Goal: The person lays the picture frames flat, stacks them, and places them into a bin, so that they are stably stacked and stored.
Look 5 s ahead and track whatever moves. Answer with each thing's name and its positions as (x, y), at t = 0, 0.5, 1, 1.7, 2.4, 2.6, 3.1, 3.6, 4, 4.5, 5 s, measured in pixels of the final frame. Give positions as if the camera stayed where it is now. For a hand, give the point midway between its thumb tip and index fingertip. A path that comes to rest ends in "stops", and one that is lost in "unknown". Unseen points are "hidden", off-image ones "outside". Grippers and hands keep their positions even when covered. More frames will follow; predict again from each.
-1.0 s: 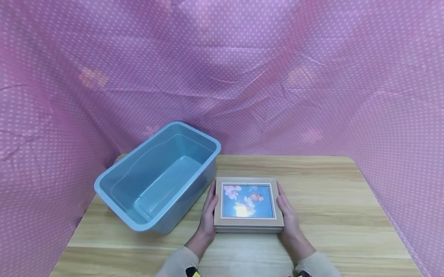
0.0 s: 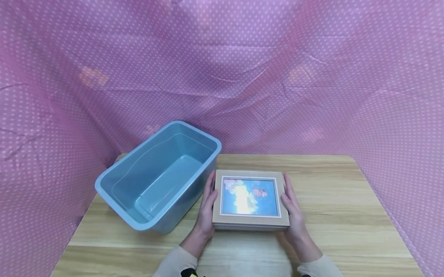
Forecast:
stack of wooden picture frames with floral picture: (250, 199) (251, 198) (252, 196) (252, 187) (246, 175) (243, 170) (226, 161) (207, 155) (190, 156) (170, 159) (164, 162)
left hand: (212, 180) (215, 180) (213, 178) (210, 169) (200, 156) (196, 151) (178, 143) (158, 141) (141, 143) (121, 149) (115, 154)
right hand: (281, 182) (281, 181) (280, 177) (281, 165) (276, 148) (274, 143) (258, 131) (236, 123) (216, 123) (194, 124) (186, 127)

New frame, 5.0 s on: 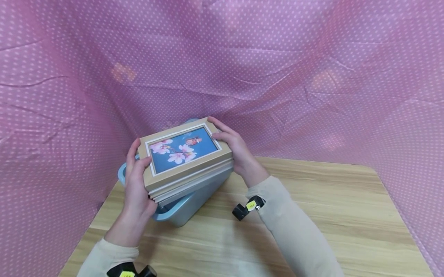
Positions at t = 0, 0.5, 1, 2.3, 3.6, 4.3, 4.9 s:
stack of wooden picture frames with floral picture: (185, 158) (177, 157) (175, 157) (174, 156) (181, 162) (182, 164) (187, 178)
left hand: (140, 146) (133, 148) (132, 151) (134, 154) (150, 158) (154, 160) (155, 161)
right hand: (207, 126) (198, 125) (194, 126) (189, 127) (187, 136) (187, 139) (189, 144)

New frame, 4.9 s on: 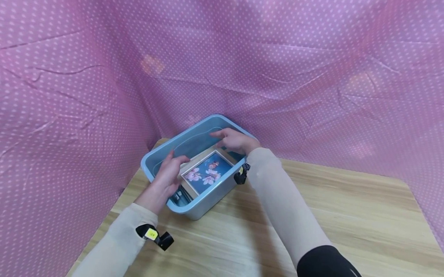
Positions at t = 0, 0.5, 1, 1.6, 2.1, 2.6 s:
left hand: (177, 155) (176, 151) (179, 150) (187, 153) (195, 155) (201, 154)
right hand: (210, 140) (209, 137) (215, 134) (219, 140) (221, 145) (229, 150)

